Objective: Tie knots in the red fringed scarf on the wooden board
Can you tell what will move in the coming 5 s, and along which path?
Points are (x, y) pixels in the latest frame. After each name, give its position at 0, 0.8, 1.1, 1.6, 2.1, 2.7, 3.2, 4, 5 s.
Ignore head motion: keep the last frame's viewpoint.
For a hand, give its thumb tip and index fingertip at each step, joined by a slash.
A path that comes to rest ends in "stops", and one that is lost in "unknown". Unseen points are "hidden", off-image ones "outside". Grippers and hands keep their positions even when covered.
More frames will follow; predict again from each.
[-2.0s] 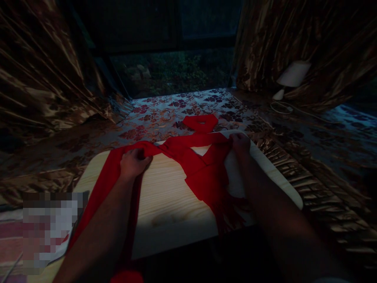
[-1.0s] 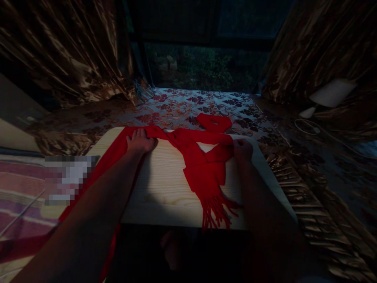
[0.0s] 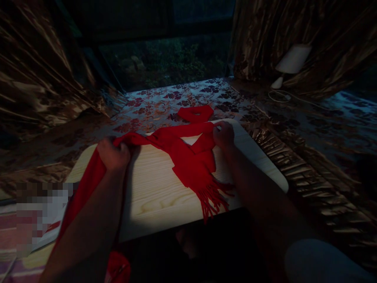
red fringed scarf: (181, 153) (178, 151) (178, 150) (176, 154) (176, 155) (171, 151) (172, 156) (171, 140) (173, 142)
left hand: (122, 145)/(114, 139) (137, 147)/(137, 143) (143, 146)/(143, 148) (170, 152)/(165, 146) (170, 153)/(163, 150) (169, 149)/(168, 153) (160, 146)/(162, 144) (140, 144)/(141, 147) unknown
right hand: (216, 128)/(214, 127) (189, 154)/(193, 155) (188, 156)/(191, 156) (184, 161)/(182, 154) (186, 158)/(183, 159) (183, 154)/(176, 156) (191, 156)/(189, 161) (217, 137)/(212, 138) (202, 131)/(204, 133)

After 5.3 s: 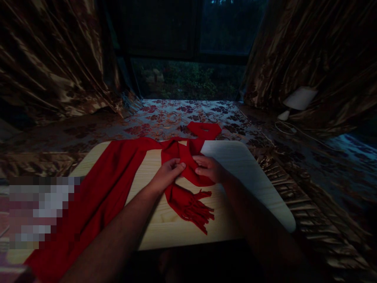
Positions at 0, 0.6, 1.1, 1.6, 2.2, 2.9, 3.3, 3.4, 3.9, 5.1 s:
red fringed scarf: (187, 164) (187, 169) (189, 174) (191, 174) (189, 179) (187, 174) (187, 167) (185, 168) (193, 170) (193, 165)
left hand: (187, 165)/(188, 166) (184, 182)/(189, 175) (171, 228)/(186, 222) (182, 163)/(183, 168) (178, 203)/(186, 200) (168, 195)/(186, 194) (170, 186)/(177, 185) (171, 187)/(178, 187) (176, 183)/(181, 180) (153, 151)/(153, 151)
right hand: (195, 169)/(189, 161) (195, 162)/(192, 160) (198, 168)/(190, 152) (202, 159)/(191, 149) (194, 168)/(186, 154) (208, 151)/(225, 135) (209, 151)/(231, 135) (200, 159)/(211, 138) (215, 154)/(212, 154) (221, 164)/(217, 152)

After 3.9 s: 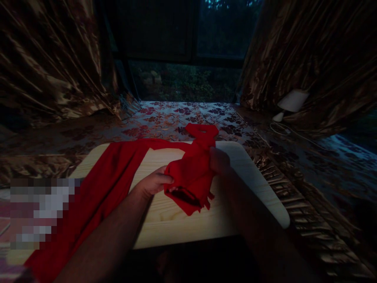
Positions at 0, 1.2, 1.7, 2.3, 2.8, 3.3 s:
red fringed scarf: (191, 170) (191, 165) (186, 163) (189, 166) (186, 165) (186, 164)
left hand: (174, 183)/(179, 180) (152, 152)/(152, 152) (127, 148)/(136, 150) (126, 149)/(135, 146) (127, 149)/(135, 145) unknown
right hand: (212, 154)/(210, 154) (218, 164)/(214, 152) (209, 157)/(207, 161) (230, 153)/(241, 147) (213, 164)/(210, 163) (200, 166)/(199, 162)

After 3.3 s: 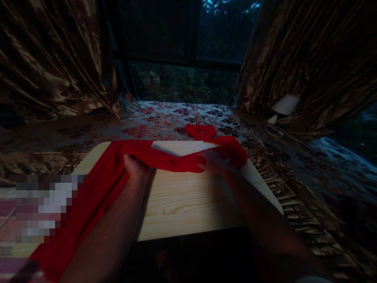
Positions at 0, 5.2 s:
red fringed scarf: (186, 163) (204, 155)

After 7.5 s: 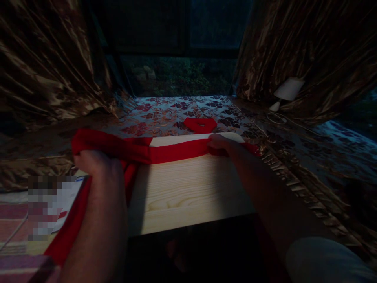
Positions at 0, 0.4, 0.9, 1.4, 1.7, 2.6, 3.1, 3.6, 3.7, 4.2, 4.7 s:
red fringed scarf: (174, 152) (180, 150) (188, 151) (189, 151) (189, 151) (193, 153) (194, 154) (183, 170) (175, 172) (184, 171) (171, 184)
left hand: (87, 136)/(91, 132) (177, 178)/(192, 168) (177, 160)/(174, 147) (178, 163)/(175, 149) (179, 163)/(175, 150) (180, 164)/(176, 150) (190, 194)/(186, 177) (159, 156)/(158, 158) (159, 154)/(157, 155) (180, 176)/(181, 173) (165, 211)/(160, 178)
right hand: (208, 146)/(208, 145) (199, 145)/(201, 143) (218, 155)/(211, 149) (225, 147)/(219, 143) (221, 151)/(222, 150) (205, 168)/(203, 166) (201, 173)/(204, 172) (183, 169)/(182, 165) (177, 169)/(176, 164) (170, 182)/(161, 183) (178, 181)/(174, 173)

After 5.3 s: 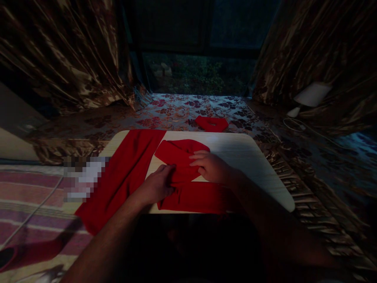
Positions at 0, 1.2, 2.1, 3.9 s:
red fringed scarf: (183, 171) (171, 174) (179, 170) (180, 165)
left hand: (170, 189)/(175, 165) (105, 196)/(120, 180) (165, 169)/(178, 159) (172, 156)/(179, 153)
right hand: (199, 171)/(188, 168) (189, 177)/(184, 173) (190, 161)/(188, 160) (187, 164)/(183, 165)

